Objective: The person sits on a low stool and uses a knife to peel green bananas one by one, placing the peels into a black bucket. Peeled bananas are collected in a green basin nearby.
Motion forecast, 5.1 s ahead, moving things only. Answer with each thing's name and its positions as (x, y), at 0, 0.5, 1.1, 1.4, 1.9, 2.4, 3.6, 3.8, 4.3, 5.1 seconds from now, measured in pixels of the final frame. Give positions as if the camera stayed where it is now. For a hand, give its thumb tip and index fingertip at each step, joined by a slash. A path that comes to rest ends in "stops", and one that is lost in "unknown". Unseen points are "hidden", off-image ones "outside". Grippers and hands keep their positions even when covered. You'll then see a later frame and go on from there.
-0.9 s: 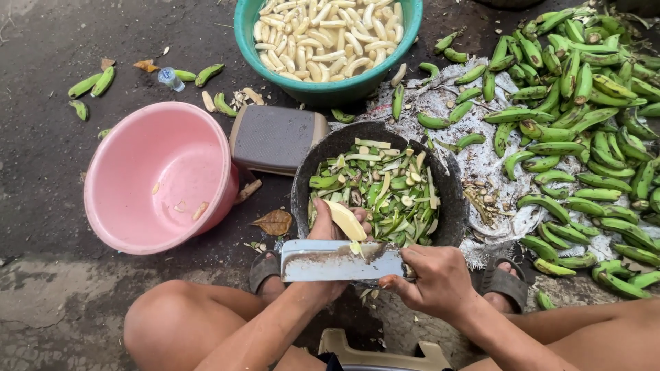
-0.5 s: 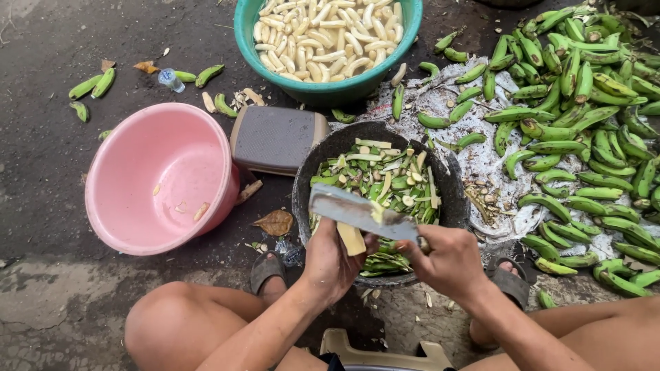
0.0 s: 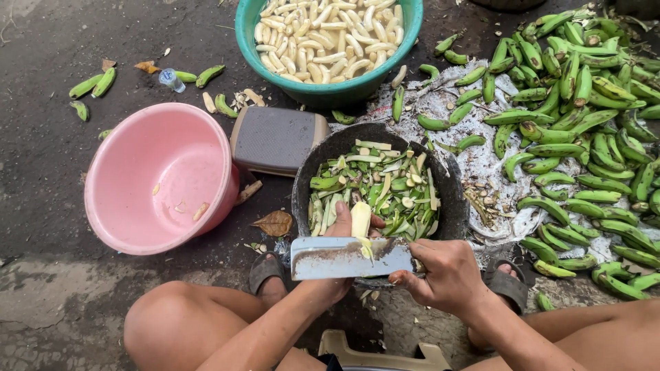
broad metal cleaver: (358, 259) (369, 222) (362, 250) (390, 197) (419, 179) (401, 203) (531, 164) (548, 163) (499, 162) (385, 240)
pale peeled banana: (360, 224) (361, 249) (362, 223) (367, 243) (370, 100) hidden hidden hidden hidden hidden
green unpeeled banana: hidden hidden hidden hidden hidden hidden hidden (393, 216) (437, 255) (400, 224)
left hand: (339, 201)/(382, 225) (369, 218)/(398, 225) (348, 222)/(372, 205) (357, 222)/(365, 267) (319, 137)/(340, 141) (368, 194)/(373, 206) (388, 267)/(378, 254) (399, 244)/(388, 236) (424, 287)/(441, 239) (407, 252)/(397, 250)
right hand: (394, 278)/(428, 274) (402, 251)/(418, 262) (398, 271)/(434, 276) (421, 231)/(439, 264) (445, 203)/(412, 243) (428, 226)/(392, 278) (496, 215)/(471, 242) (509, 210)/(481, 236) (453, 226)/(450, 221) (413, 255)/(434, 271)

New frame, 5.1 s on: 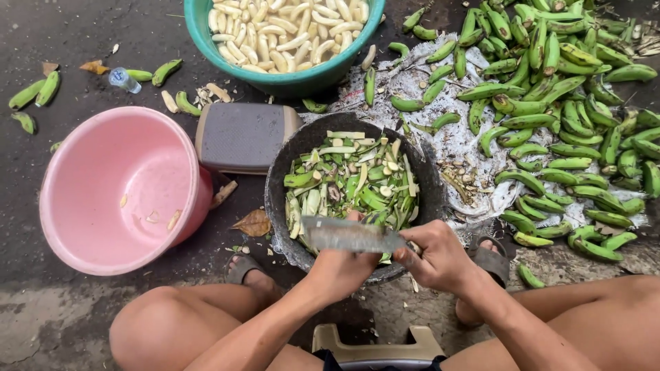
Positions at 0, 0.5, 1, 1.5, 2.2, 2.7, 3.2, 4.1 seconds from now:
broad metal cleaver: (361, 237) (389, 186) (371, 236) (393, 197) (368, 235) (371, 220) (407, 165) (356, 171)
green unpeeled banana: (375, 220) (349, 194) (374, 217) (341, 201) (307, 212) (309, 204) (343, 206) (373, 213)
left hand: (384, 247)/(375, 246) (357, 205)/(343, 189) (375, 246)/(368, 237) (326, 202)/(344, 184) (328, 218)/(316, 195) (319, 210)/(322, 193) (356, 204)/(346, 184) (369, 215)/(366, 193)
right hand: (390, 250)/(414, 263) (421, 212)/(395, 252) (405, 246)/(423, 268) (430, 232)/(394, 269) (397, 260)/(384, 298) (405, 229)/(405, 265) (381, 246)/(380, 224) (378, 224)/(384, 232)

